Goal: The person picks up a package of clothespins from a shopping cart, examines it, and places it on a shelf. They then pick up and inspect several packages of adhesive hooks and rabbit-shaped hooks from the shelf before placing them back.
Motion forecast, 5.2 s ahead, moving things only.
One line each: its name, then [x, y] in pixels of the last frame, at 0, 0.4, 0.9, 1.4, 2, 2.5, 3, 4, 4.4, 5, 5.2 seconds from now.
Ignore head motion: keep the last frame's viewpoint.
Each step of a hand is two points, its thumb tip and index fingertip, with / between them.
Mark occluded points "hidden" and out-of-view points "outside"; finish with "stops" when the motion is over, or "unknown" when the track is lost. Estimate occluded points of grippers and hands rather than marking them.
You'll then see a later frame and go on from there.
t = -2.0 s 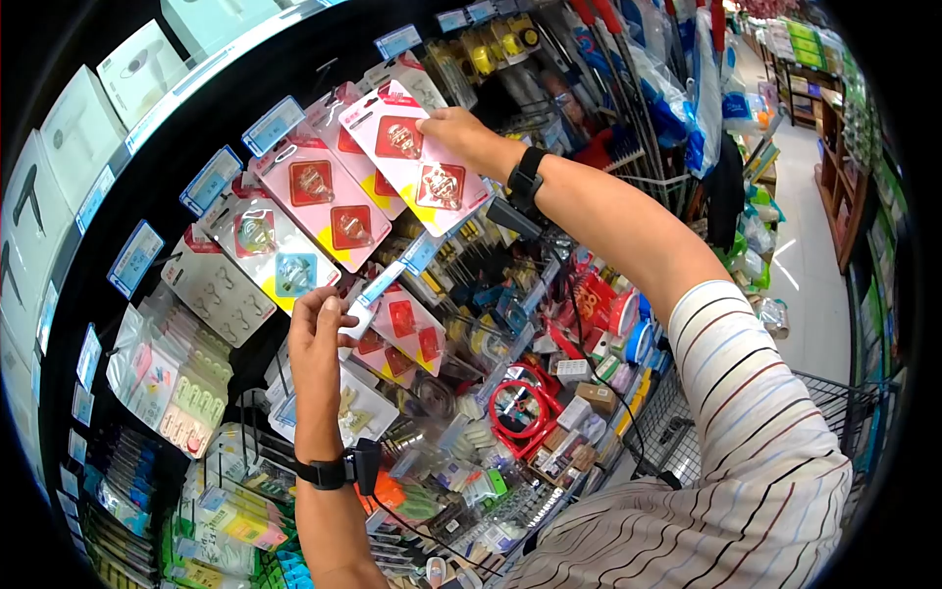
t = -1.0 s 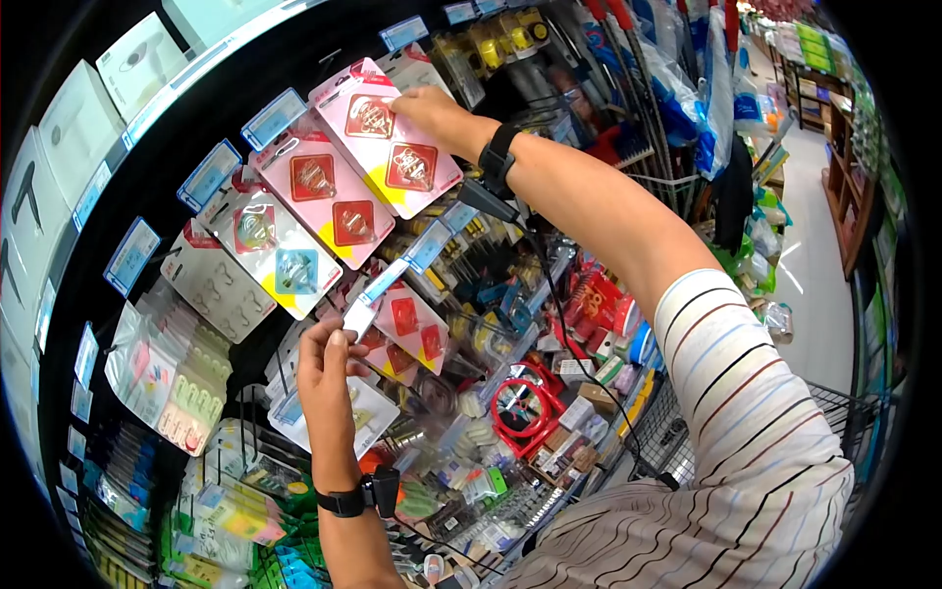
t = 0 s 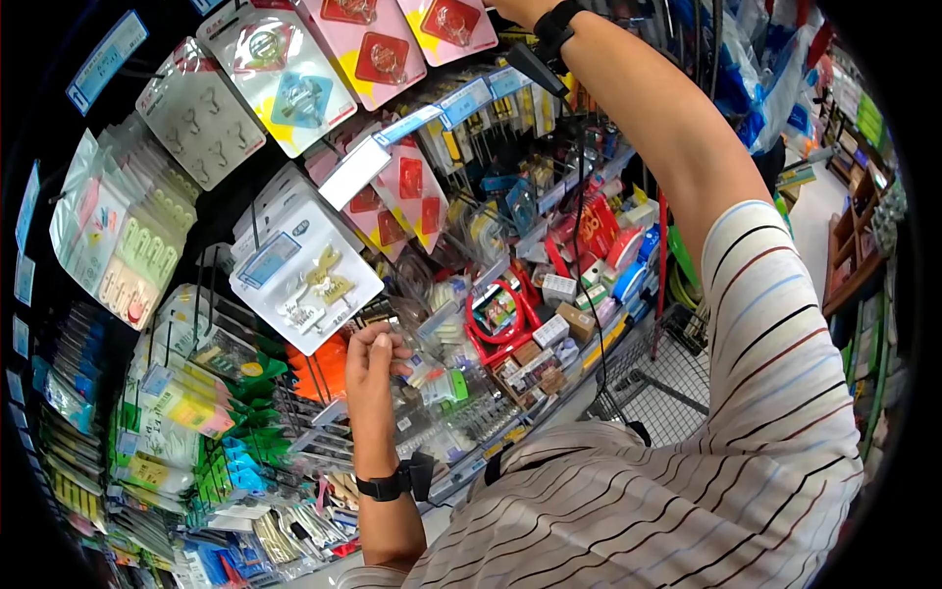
pink pack of bright red diamond adhesive hooks: [417, 193] [417, 193] [418, 192] [442, 217] [483, 263] [477, 274] [466, 290] [423, 363] [431, 412] [476, 433] [452, 418]
left hand: [383, 337]/[390, 330] [392, 339]/[395, 330] [410, 206]/[399, 207] [396, 210]/[407, 208] [435, 265]/[451, 259] [442, 298]/[453, 294] [433, 319]/[442, 312] [407, 384]/[426, 356] [424, 416]/[465, 423] [448, 442]/[459, 428] [417, 436]/[422, 426]
right hand: outside [456, 3]/outside outside [552, 102]/[540, 84] [506, 236]/[498, 239] [501, 249]/[496, 253] [491, 268]/[484, 264] [432, 373]/[418, 352] [482, 435]/[458, 421] [506, 464]/[482, 444] [494, 432]/[475, 422]

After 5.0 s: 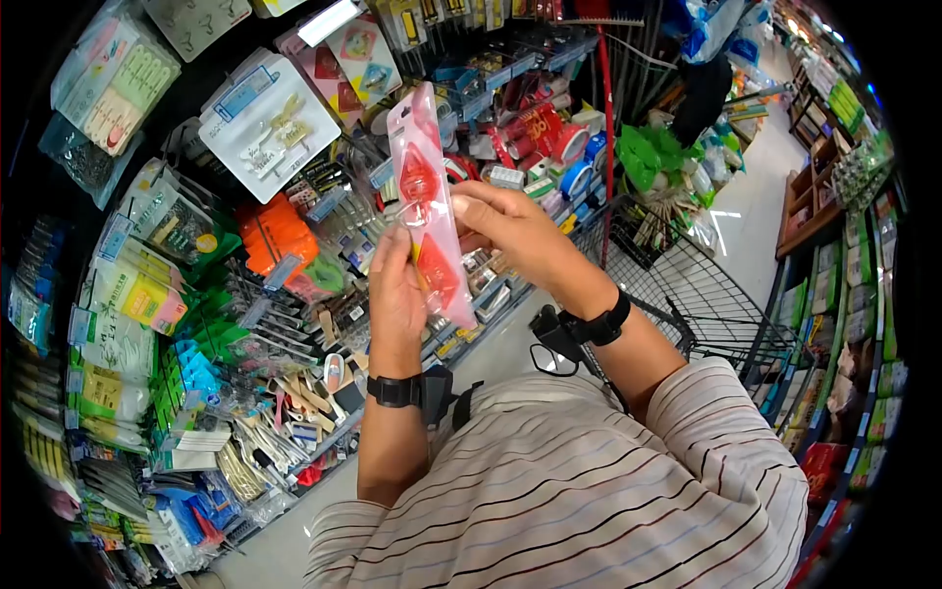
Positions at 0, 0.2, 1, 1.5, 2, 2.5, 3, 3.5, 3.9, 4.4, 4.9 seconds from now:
pink pack of bright red diamond adhesive hooks: [428, 209] [404, 209] [355, 192] [376, 132] [412, 93] [412, 72] [407, 64] [398, 60] [393, 60] [372, 56] [366, 58]
left hand: [401, 227]/[411, 219] [369, 237]/[374, 230] [301, 247]/[314, 240] [274, 174]/[293, 159] [307, 36]/[311, 39] [301, 36]/[320, 33] [303, 50]/[319, 47] [311, 80]/[324, 78] [302, 118]/[313, 114] [261, 162]/[269, 157] [235, 170]/[229, 170]
right hand: [459, 199]/[434, 203] [446, 189]/[426, 196] [379, 162]/[373, 165] [401, 100]/[398, 105] [428, 67]/[425, 76] [423, 48]/[417, 57] [415, 36]/[410, 46] [407, 32]/[401, 40] [403, 33]/[398, 42] [390, 38]/[393, 43] [319, 104]/[324, 97]

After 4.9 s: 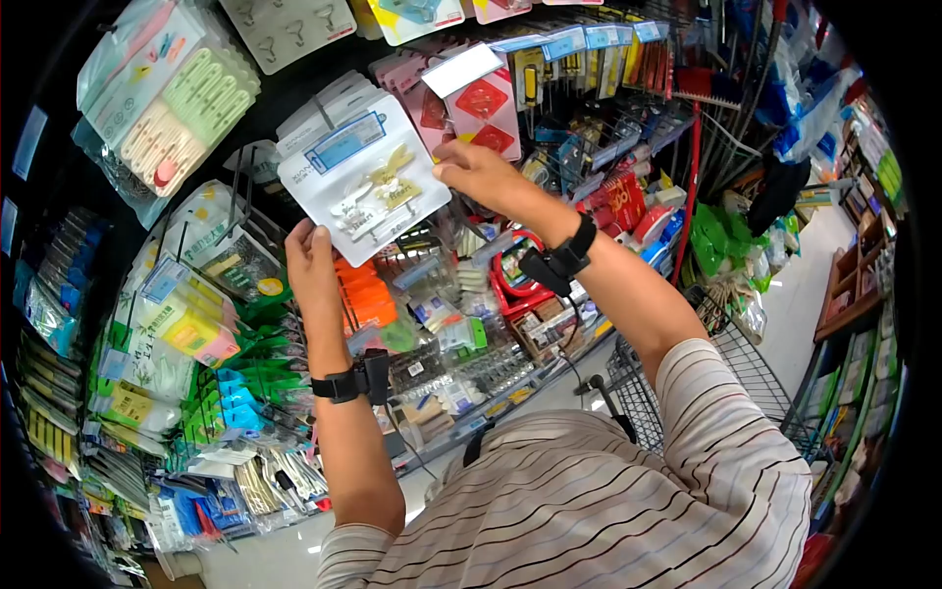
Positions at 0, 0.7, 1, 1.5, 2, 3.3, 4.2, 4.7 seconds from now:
white pack of gold and white rabbit hooks: [364, 178] [366, 201] [389, 224] [362, 310] [333, 335] [389, 241] [384, 202] [377, 187]
left hand: [322, 229]/[311, 221] [315, 240]/[316, 233] [333, 261]/[337, 259] [362, 307]/[394, 291] [374, 313]/[422, 311] [316, 270]/[330, 266] [286, 167]/[292, 150] [285, 168]/[292, 152]
right hand: [436, 171]/[438, 159] [432, 175]/[429, 178] [450, 196]/[449, 202] [416, 330]/[385, 322] [396, 425]/[370, 405] [434, 214]/[424, 209] [423, 174]/[412, 171] [412, 160]/[405, 155]

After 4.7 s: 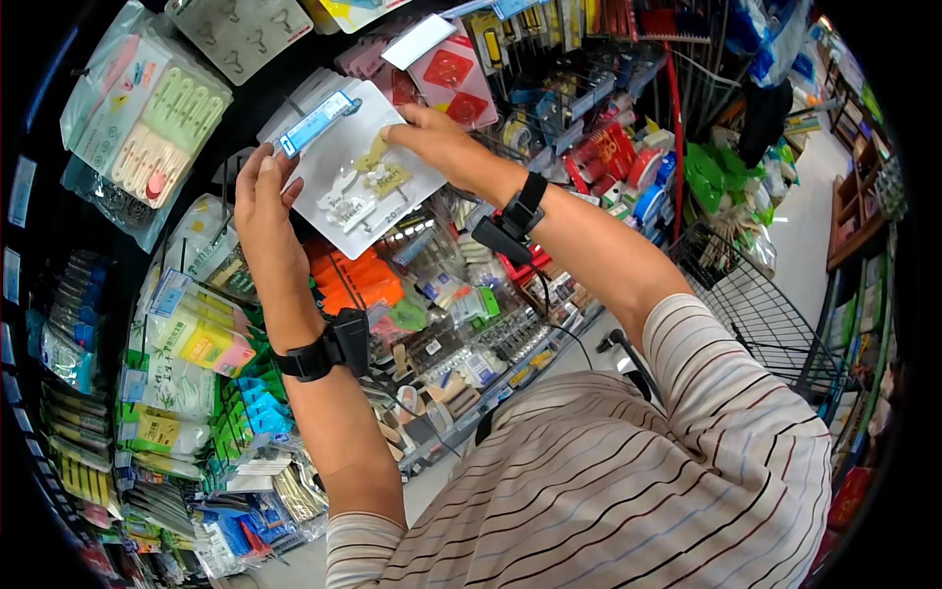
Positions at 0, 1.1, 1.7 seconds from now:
left hand: [264, 159]/[270, 146] [497, 344]/[501, 336] [555, 412]/[560, 415]
right hand: [386, 133]/[379, 132] [605, 365]/[605, 366] [597, 427]/[601, 424]

